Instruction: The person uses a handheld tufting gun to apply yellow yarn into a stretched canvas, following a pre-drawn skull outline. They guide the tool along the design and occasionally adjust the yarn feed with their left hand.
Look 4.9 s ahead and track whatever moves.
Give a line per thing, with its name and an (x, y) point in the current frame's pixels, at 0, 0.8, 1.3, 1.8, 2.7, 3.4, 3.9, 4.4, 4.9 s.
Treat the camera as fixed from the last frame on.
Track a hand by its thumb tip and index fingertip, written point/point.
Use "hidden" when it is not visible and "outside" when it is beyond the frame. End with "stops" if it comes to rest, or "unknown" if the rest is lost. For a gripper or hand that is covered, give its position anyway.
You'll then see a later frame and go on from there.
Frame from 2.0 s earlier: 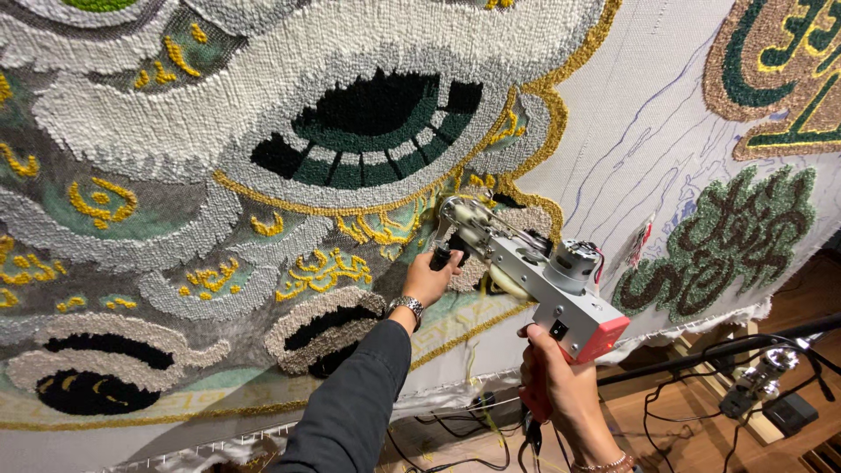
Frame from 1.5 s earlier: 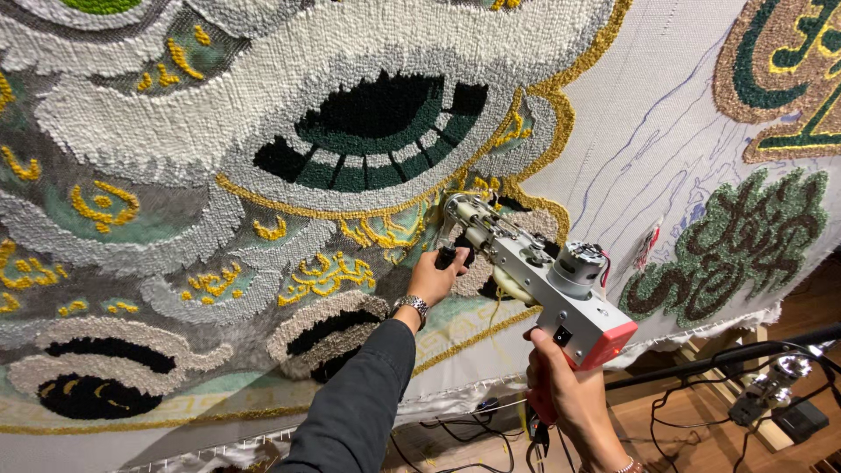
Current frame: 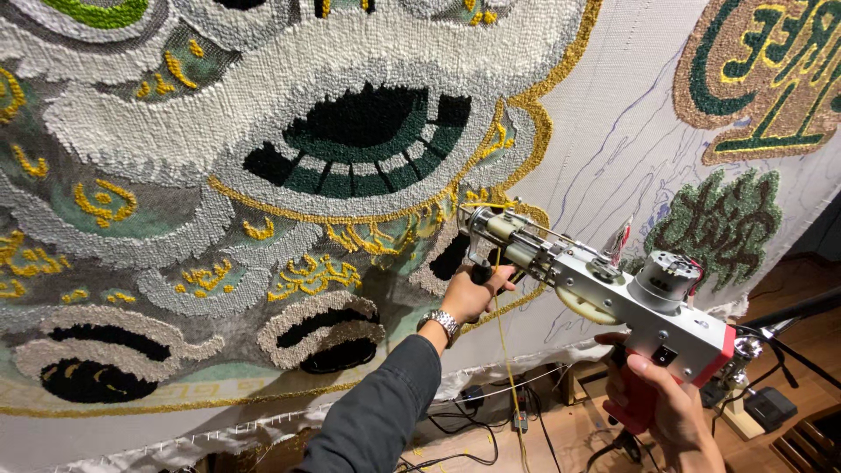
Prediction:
silver and red tufting gun: (623, 305) (599, 302) (589, 294) (545, 280) (538, 269) (515, 265) (553, 266) (637, 279) (654, 297)
left hand: (510, 271)/(513, 273) (490, 287)/(494, 297) (493, 277)/(489, 283) (476, 256)/(472, 265) (457, 240)/(457, 246) (456, 236)/(456, 249) (478, 247)/(480, 250) (525, 264)/(529, 267) (456, 217)/(441, 221)
right hand: (636, 360)/(607, 342) (612, 354)/(590, 352) (599, 342)/(576, 338) (544, 324)/(547, 316) (527, 306)/(519, 319) (517, 317)/(526, 319) (559, 321)/(565, 310) (659, 330)/(624, 318) (670, 354)/(624, 334)

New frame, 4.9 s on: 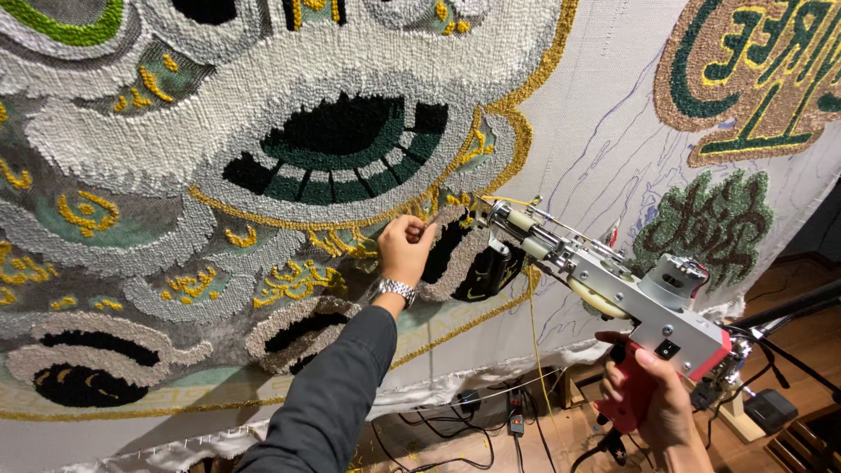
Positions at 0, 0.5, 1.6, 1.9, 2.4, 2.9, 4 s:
silver and red tufting gun: (628, 300) (630, 308) (612, 314) (608, 316) (548, 298) (515, 241) (410, 367)
yellow yarn strand: (535, 342) (535, 342) (535, 342) (535, 342) (535, 342) hidden (588, 143)
left hand: (436, 224)/(423, 229) (427, 226)/(422, 221) (416, 233)/(413, 233) (432, 255)/(414, 273) (472, 313)/(470, 323) (436, 294)/(453, 295) (343, 358)/(341, 380)
right hand: (642, 356)/(601, 337) (644, 364)/(604, 349) (627, 370)/(596, 358) (624, 371)/(592, 360) (596, 342)/(564, 343) (477, 416)/(470, 388) outside

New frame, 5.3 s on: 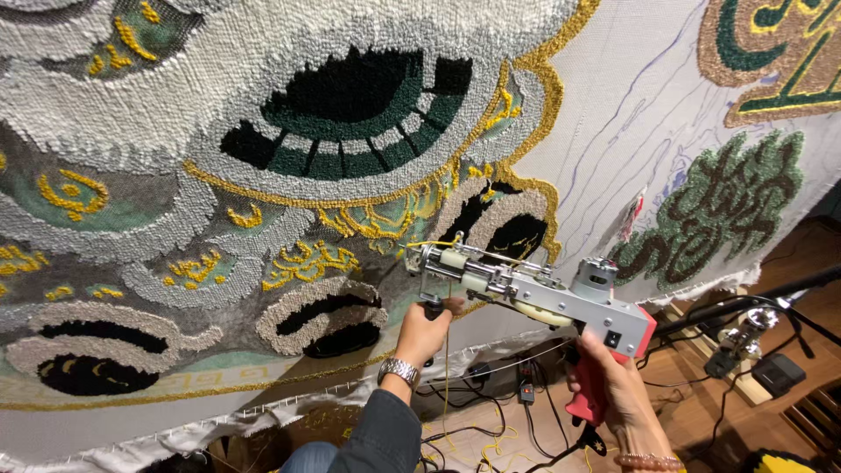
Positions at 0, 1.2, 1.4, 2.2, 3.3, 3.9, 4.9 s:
silver and red tufting gun: (559, 302) (583, 346) (582, 352) (550, 349) (568, 307) (558, 303) (530, 310)
yellow yarn strand: (447, 355) (438, 257) (420, 237) (414, 368) stops
left hand: (449, 310)/(461, 301) (428, 306)/(432, 294) (417, 236)/(417, 240) (429, 206)/(438, 205) (467, 287)/(468, 289) (459, 283)/(458, 284) (425, 311)/(434, 300)
right hand: (589, 337)/(581, 340) (597, 399)/(589, 388) (596, 392)/(585, 389) (567, 392)/(562, 391) (577, 355)/(572, 348) (562, 348)/(566, 348) (558, 350)/(552, 349)

